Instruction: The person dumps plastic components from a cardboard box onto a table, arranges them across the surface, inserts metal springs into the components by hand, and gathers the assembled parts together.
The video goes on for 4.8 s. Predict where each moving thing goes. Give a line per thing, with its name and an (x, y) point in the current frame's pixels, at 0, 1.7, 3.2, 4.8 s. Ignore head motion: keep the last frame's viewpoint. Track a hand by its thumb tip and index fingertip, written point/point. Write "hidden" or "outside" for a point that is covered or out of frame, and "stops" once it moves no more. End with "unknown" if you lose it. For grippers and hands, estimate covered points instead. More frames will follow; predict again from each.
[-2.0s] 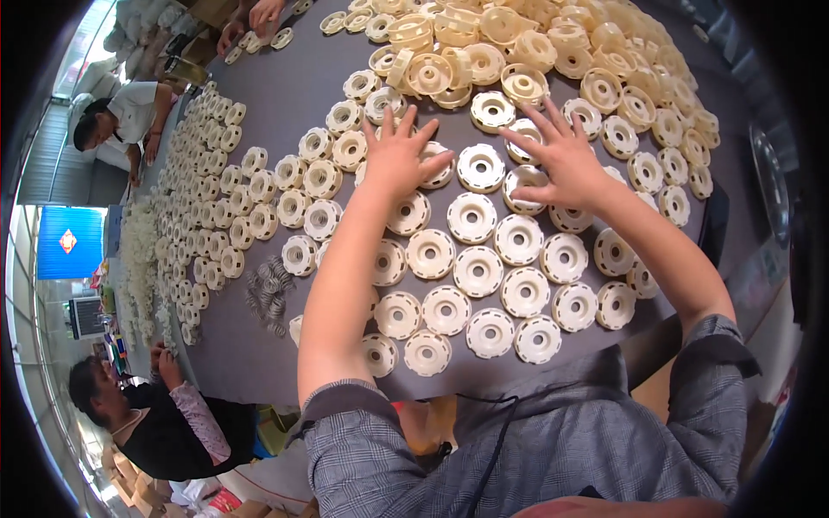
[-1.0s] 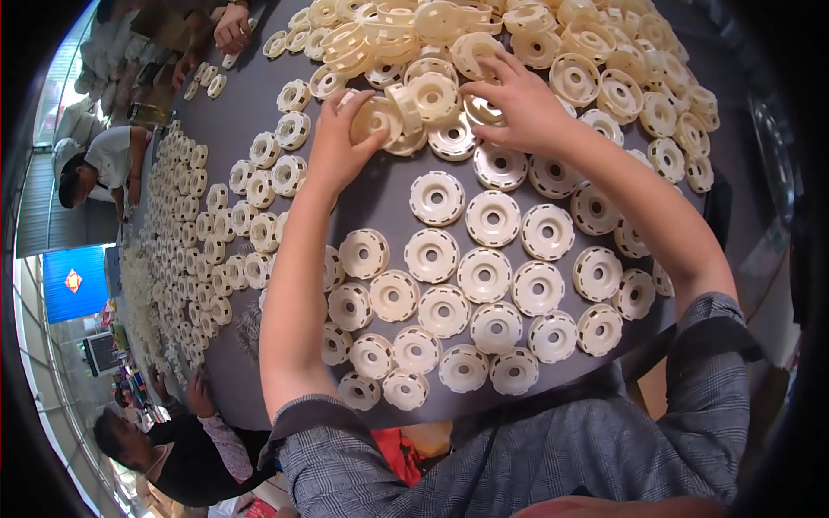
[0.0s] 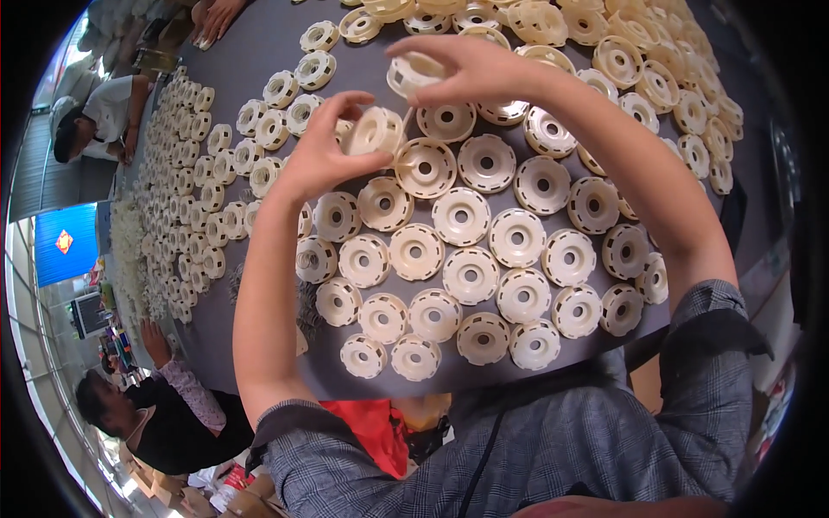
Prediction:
cream plastic wheel: (373, 135) hidden (368, 141) (379, 156)
cream plastic wheel: hidden hidden (422, 67) (402, 61)
left hand: (384, 162)/(372, 106) (326, 439)/(327, 437) (353, 123)/(359, 131) (383, 180)/(390, 132)
right hand: (418, 106)/(391, 56) (469, 206)/(444, 196) (423, 108)/(432, 100) (429, 82)/(404, 60)

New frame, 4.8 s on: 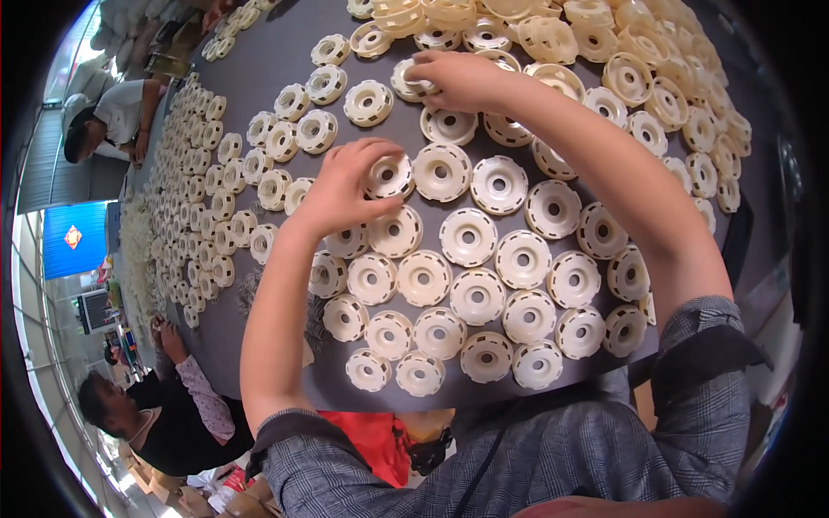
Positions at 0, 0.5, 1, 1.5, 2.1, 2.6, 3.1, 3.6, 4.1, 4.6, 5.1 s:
cream plastic wheel: (412, 79) (409, 77) (409, 77) (378, 79) (375, 82) hidden hidden hidden hidden hidden hidden
cream plastic wheel: hidden (483, 83) (461, 68) (435, 88) hidden hidden hidden hidden hidden hidden hidden
cream plastic wheel: hidden hidden hidden hidden hidden (628, 81) (679, 153) (598, 114) (436, 56) (429, 60) hidden
left hand: (392, 198)/(399, 150) (442, 162)/(432, 141) (397, 104)/(397, 101) (390, 107)/(382, 83) (470, 95)/(475, 82) (443, 59)/(445, 58) (505, 130)/(513, 101) (467, 99)/(461, 69) (406, 101)/(406, 74) (390, 62)/(385, 58) (257, 166)/(273, 145)
right hand: (439, 100)/(414, 77) (484, 98)/(459, 74) (454, 48)/(449, 41) (440, 96)/(409, 69) (553, 110)/(530, 68) (624, 67)/(612, 52) (683, 132)/(669, 120) (594, 88)/(579, 81) (425, 43)/(425, 45) (448, 100)/(435, 68) (455, 99)/(430, 66)

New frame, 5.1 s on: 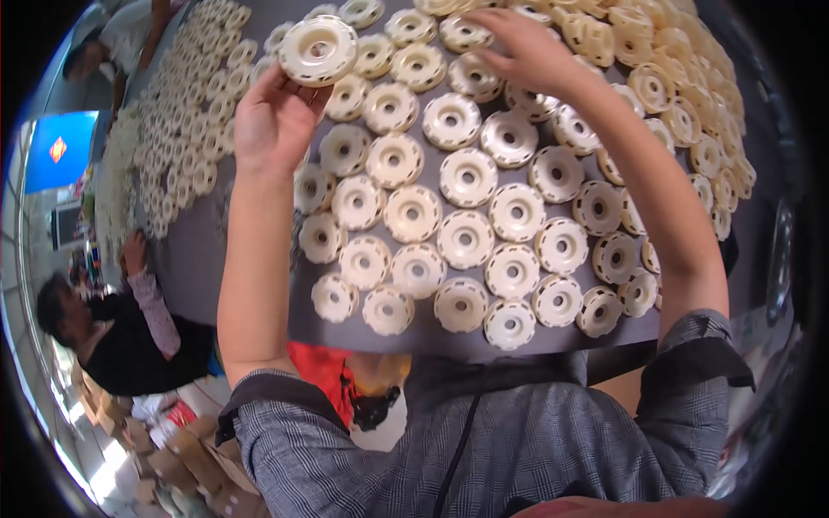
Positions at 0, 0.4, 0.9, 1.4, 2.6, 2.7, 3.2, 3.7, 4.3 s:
cream plastic wheel: (317, 51) (286, 323) (299, 298) stops
cream wheel with square notch: hidden (264, 259) (262, 260) (248, 290) stops
left hand: (269, 70)/(291, 54) (263, 319)/(272, 307) (273, 262)/(247, 248) (282, 231)/(266, 219) (301, 303)/(285, 290) (299, 303)/(283, 289) (293, 303)/(284, 294) (300, 302)/(293, 297) (286, 283)/(268, 273)
right hand: (478, 53)/(462, 19) (560, 217)/(543, 177) (481, 342)/(465, 327) (452, 350)/(443, 341) (415, 334)/(394, 331) stops

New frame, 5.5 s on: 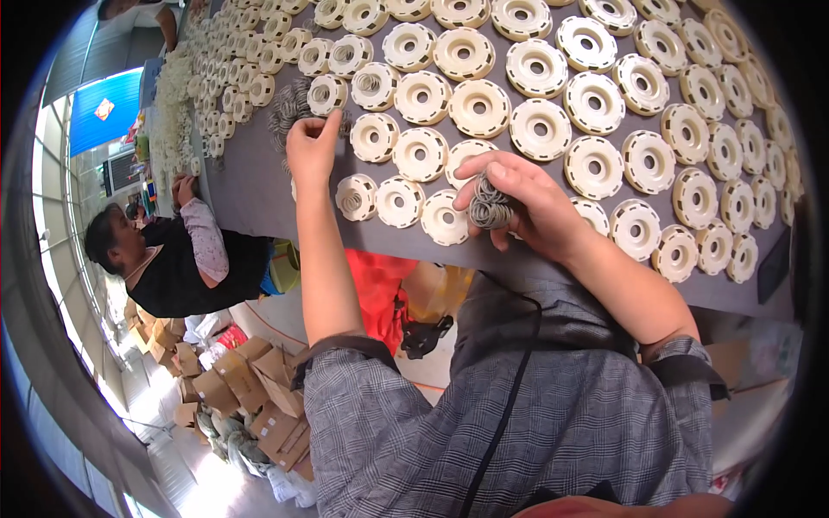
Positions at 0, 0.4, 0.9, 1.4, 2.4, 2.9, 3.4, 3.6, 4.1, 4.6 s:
bunch of metal springs: (491, 205) (488, 201) (481, 190) (517, 154) (518, 152) (504, 173) (545, 161) (538, 151) (526, 157) (488, 203)
metal coil spring: hidden hidden hidden hidden hidden hidden (409, 183) (357, 176) (390, 200) hidden
left hand: (334, 115)/(323, 122) (329, 125)/(313, 119) (460, 198)/(448, 169) (361, 145)/(348, 131) (368, 145)/(357, 132) (475, 192)/(470, 162) (391, 167)/(417, 178) (345, 188)/(344, 168) (398, 210)/(379, 198) (455, 227)/(441, 195)
right hand: (491, 164)/(458, 172) (488, 164)/(458, 174) (486, 170)/(455, 150) (501, 161)/(496, 126) (496, 159)/(490, 128) (494, 177)/(487, 164) (517, 171)/(529, 140) (510, 165)/(522, 131) (502, 168)/(510, 134) (472, 216)/(463, 193)

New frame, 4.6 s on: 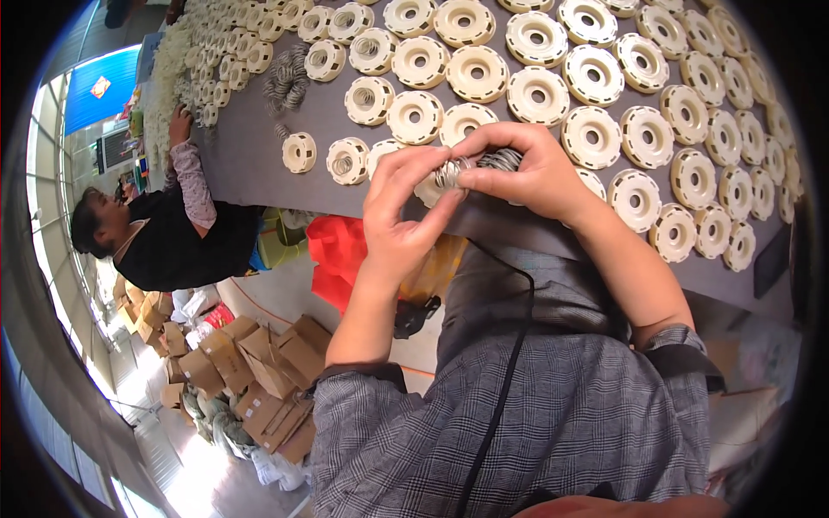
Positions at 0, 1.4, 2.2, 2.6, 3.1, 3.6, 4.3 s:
bunch of metal springs: (482, 164) (498, 148) (536, 116) (519, 121) (491, 146) (501, 142) (544, 96)
metal coil spring: hidden (471, 162) (392, 121) (398, 120) (407, 117) (417, 115) (417, 115)
left hand: (447, 190)/(434, 155) (482, 176)/(460, 153) (401, 135)/(384, 113) (462, 147)/(446, 110) (488, 152)/(457, 129) (441, 121)/(473, 162) (390, 88)/(403, 110)
right hand: (466, 175)/(457, 153) (472, 144)/(470, 141) (512, 99)/(507, 95) (496, 107)/(488, 98) (487, 113)/(473, 118) (489, 149)/(484, 118) (515, 100)/(522, 73)

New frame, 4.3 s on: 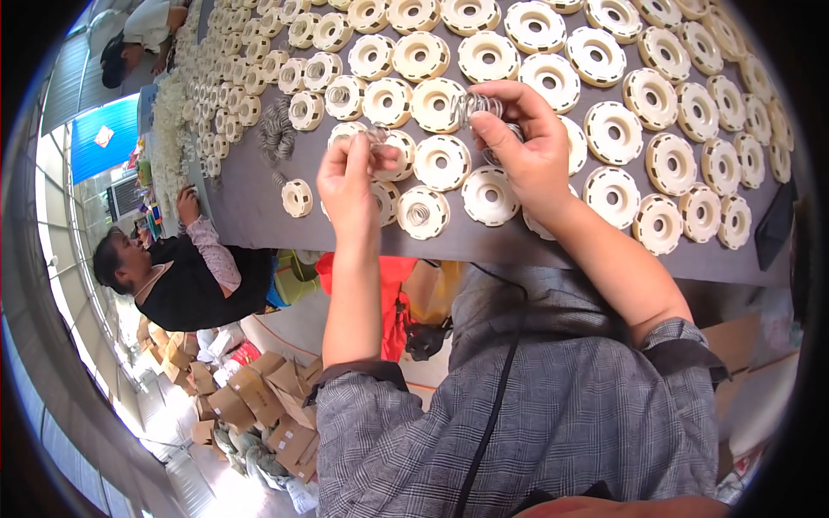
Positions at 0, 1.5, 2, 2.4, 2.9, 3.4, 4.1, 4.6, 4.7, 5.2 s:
bunch of metal springs: (490, 119) (476, 136) (517, 97) (498, 105) (488, 109) (501, 136) (488, 133) (496, 157) (495, 158) (498, 150)
metal coil spring: (377, 135) (380, 102) stops
metal coil spring: hidden (432, 121) (386, 134) (338, 69) (354, 62) (354, 56) (301, 47) hidden hidden hidden
metal coil spring: hidden hidden hidden hidden hidden hidden hidden hidden (462, 105) (351, 20)
left hand: (356, 137)/(372, 155) (427, 146)/(408, 113) (372, 136)/(393, 133) (355, 76)/(339, 58) (367, 68)/(355, 61) (366, 62)/(359, 39) (318, 40)/(305, 37) (464, 133)/(473, 115) (449, 124)/(455, 111) (358, 25)/(345, 9)
right hand: (462, 130)/(466, 101) (454, 118)/(448, 114) (499, 92)/(502, 91) (485, 108)/(485, 104) (472, 110)/(473, 106) (486, 95)/(475, 100) (487, 125)/(463, 100) (476, 112)/(459, 64) (474, 114)/(457, 69) (478, 110)/(452, 90)

